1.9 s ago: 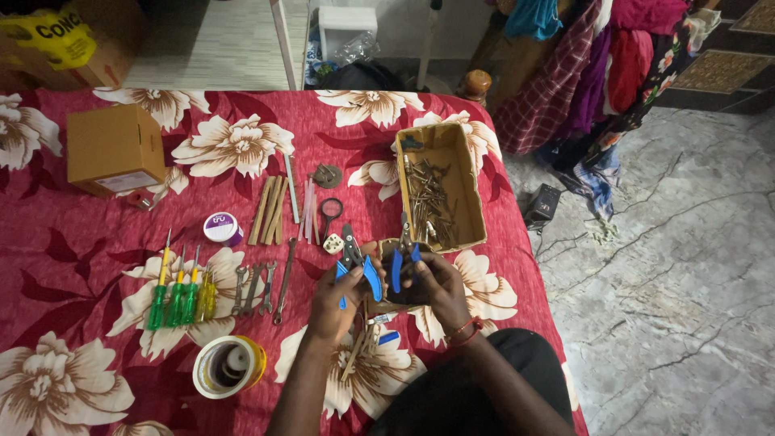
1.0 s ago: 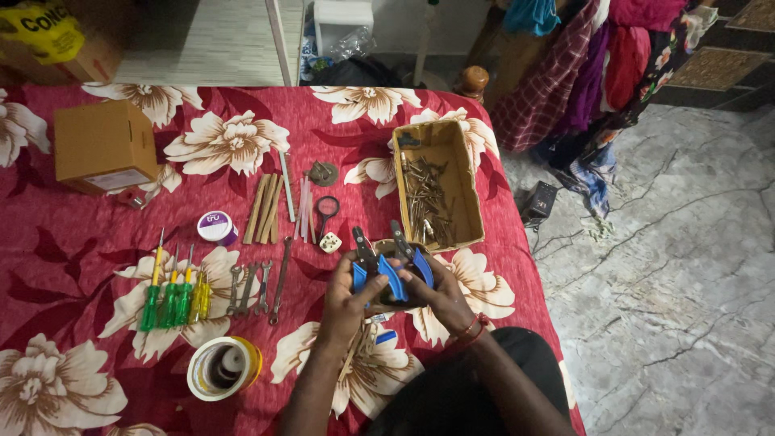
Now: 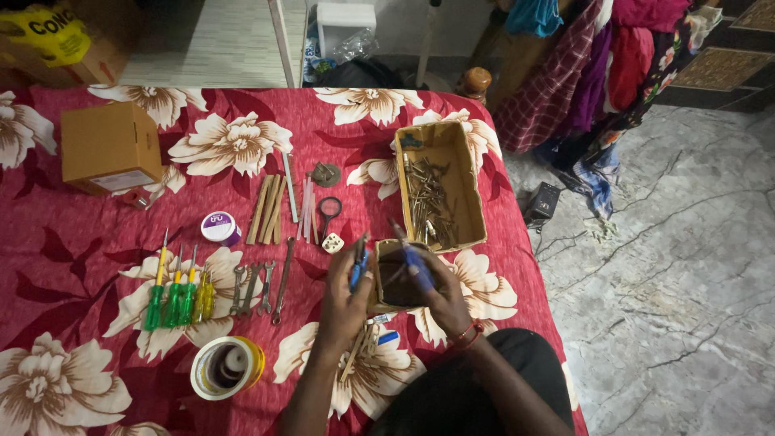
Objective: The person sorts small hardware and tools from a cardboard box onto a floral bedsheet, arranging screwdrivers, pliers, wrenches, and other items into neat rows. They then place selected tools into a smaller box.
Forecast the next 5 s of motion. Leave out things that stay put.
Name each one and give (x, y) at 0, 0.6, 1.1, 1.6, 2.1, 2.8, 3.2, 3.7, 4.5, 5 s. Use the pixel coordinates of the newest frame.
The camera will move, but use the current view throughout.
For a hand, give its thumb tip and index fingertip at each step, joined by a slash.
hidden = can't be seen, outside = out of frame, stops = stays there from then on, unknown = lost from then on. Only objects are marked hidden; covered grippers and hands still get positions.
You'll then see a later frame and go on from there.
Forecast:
light blue handled wire stripper: (360, 263) (369, 265) (377, 257) (410, 251) (418, 255) (415, 254) (414, 255) (405, 253) (369, 253) (415, 268)
left hand: (371, 272)/(365, 237) (383, 269)/(356, 248) (399, 267)/(371, 250) (404, 261)/(402, 250) (410, 266)/(404, 251) (409, 261)/(401, 251) (409, 265)/(402, 252) (420, 263)/(394, 244) (375, 249)/(367, 240) (396, 252)/(401, 244)
right hand: (412, 272)/(409, 248) (421, 262)/(413, 251) (430, 260)/(421, 251) (438, 257)/(428, 245) (448, 256)/(431, 243) (446, 256)/(430, 245) (444, 254)/(427, 247) (427, 263)/(421, 250) (435, 257)/(427, 248) (430, 260)/(420, 252)

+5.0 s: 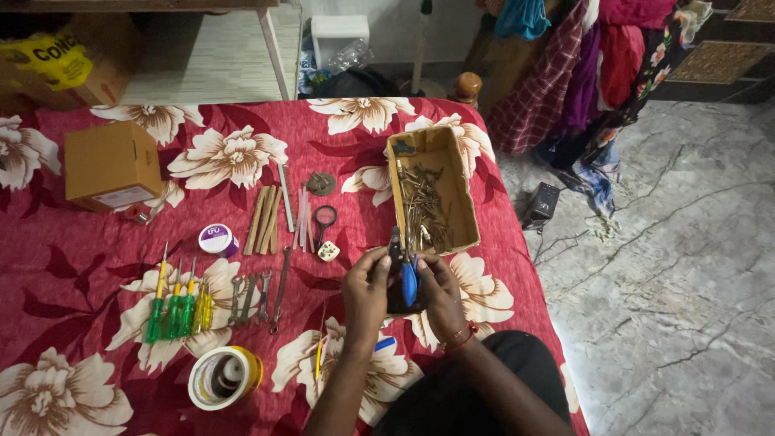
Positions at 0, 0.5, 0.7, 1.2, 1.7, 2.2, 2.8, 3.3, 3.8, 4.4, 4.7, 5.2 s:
light blue handled wire stripper: (407, 274) (399, 265) (394, 262) (392, 262) (430, 239) (425, 238) (425, 237) (407, 246) (406, 269) (404, 269) hidden hidden
dark blue handled pliers: (407, 262) (408, 266) (407, 267) (412, 257) (436, 257) (433, 257) (435, 256) (419, 257) (402, 262) (402, 261) (400, 273) (392, 293)
left hand: (387, 259)/(392, 250) (391, 257)/(395, 245) (399, 264)/(397, 244) (381, 243)/(391, 238) (409, 273)/(410, 259) (399, 277)/(404, 266) (399, 295)/(408, 291) (387, 287)/(391, 282) (406, 291)/(388, 246) (410, 295)/(392, 248) (402, 303)/(389, 253) (394, 311)/(389, 258)
right hand: (422, 265)/(413, 258) (419, 265)/(414, 259) (418, 264)/(415, 258) (420, 264)/(418, 250) (446, 256)/(446, 247) (443, 259)/(446, 248) (443, 257)/(445, 247) (423, 264)/(429, 251) (406, 283)/(414, 266) (408, 280)/(415, 271) (408, 279)/(412, 261) (415, 272)/(389, 264)

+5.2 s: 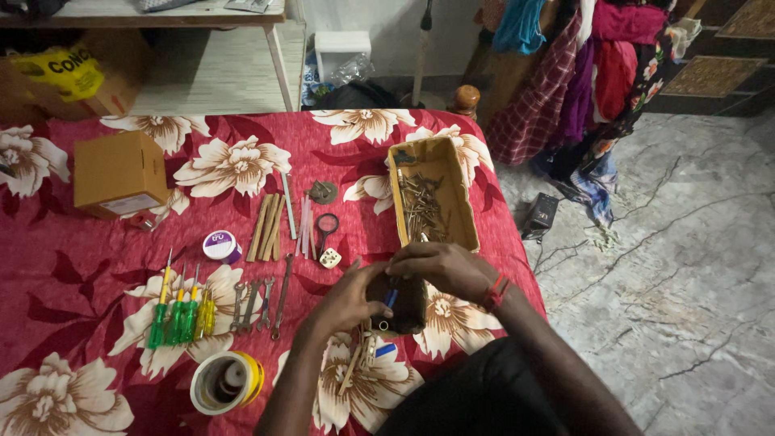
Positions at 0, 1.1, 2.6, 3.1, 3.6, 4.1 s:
small open cardboard box: (396, 298) (388, 304) (382, 293) stops
left hand: (393, 317)/(388, 264) (368, 296)/(377, 268) (361, 281)/(349, 265) (250, 287)/(236, 284) (232, 296)/(227, 299) (253, 277)/(238, 289)
right hand: (413, 277)/(388, 269) (391, 308)/(383, 292) (405, 287)/(408, 258) (410, 281)/(411, 252) stops

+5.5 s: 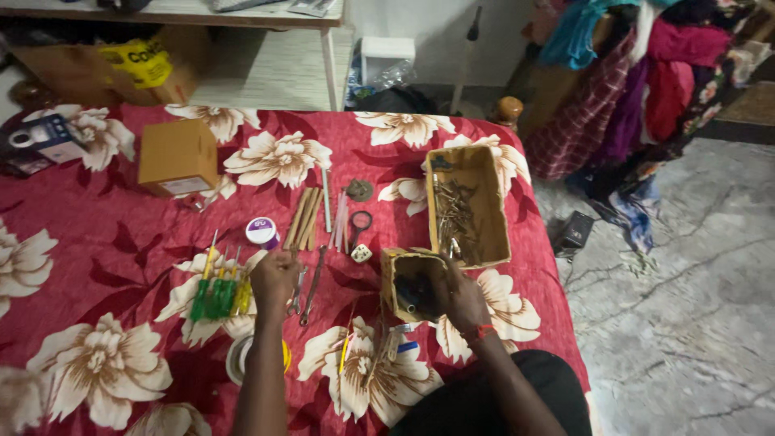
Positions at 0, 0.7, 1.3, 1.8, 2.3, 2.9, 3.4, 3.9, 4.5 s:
small dark steel wrench: (286, 292) (286, 292) (286, 292) (286, 292) (286, 292) (286, 292) (286, 292) (286, 292) (292, 277)
left hand: (300, 260)/(290, 258) (405, 278)/(406, 282) (412, 291)/(412, 297) (311, 265)/(306, 271) (294, 274)/(288, 278) (374, 268)/(368, 249) (406, 292)/(404, 305) (363, 256)/(359, 252) (291, 281)/(284, 279)

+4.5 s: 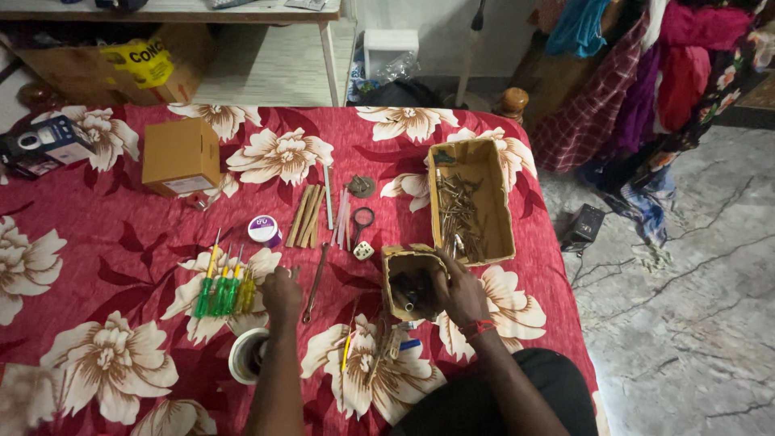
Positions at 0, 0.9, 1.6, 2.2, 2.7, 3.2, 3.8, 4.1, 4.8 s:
long dark ring wrench: (316, 283) (316, 283) (316, 283) (316, 283) (316, 283) (316, 283) (316, 283) (323, 278) (410, 268)
left hand: (293, 279)/(286, 277) (401, 285)/(406, 282) (412, 297)/(405, 302) (410, 296)/(406, 298) (408, 290)/(412, 293) (407, 292)/(408, 297) (328, 264)/(315, 252) (311, 293)/(303, 291) (310, 276)/(308, 265)

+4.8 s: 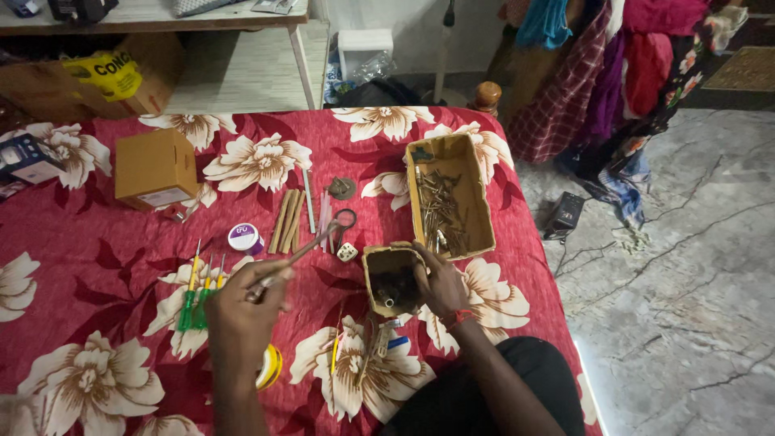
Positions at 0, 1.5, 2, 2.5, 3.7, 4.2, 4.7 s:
thin yellow pencil-like tool: (334, 350) (334, 350) hidden hidden hidden hidden (359, 316)
left hand: (286, 279)/(284, 267) (399, 295)/(398, 300) (389, 307)/(386, 307) (392, 314)/(385, 295) (388, 284)/(402, 279) (375, 308)/(364, 304) (359, 312)/(352, 313)
right hand: (416, 264)/(415, 242) (417, 262)/(417, 240) (416, 263)/(416, 241) (416, 260)/(414, 242) (416, 259)/(415, 241) (417, 254)/(422, 247) (421, 251)/(427, 259)

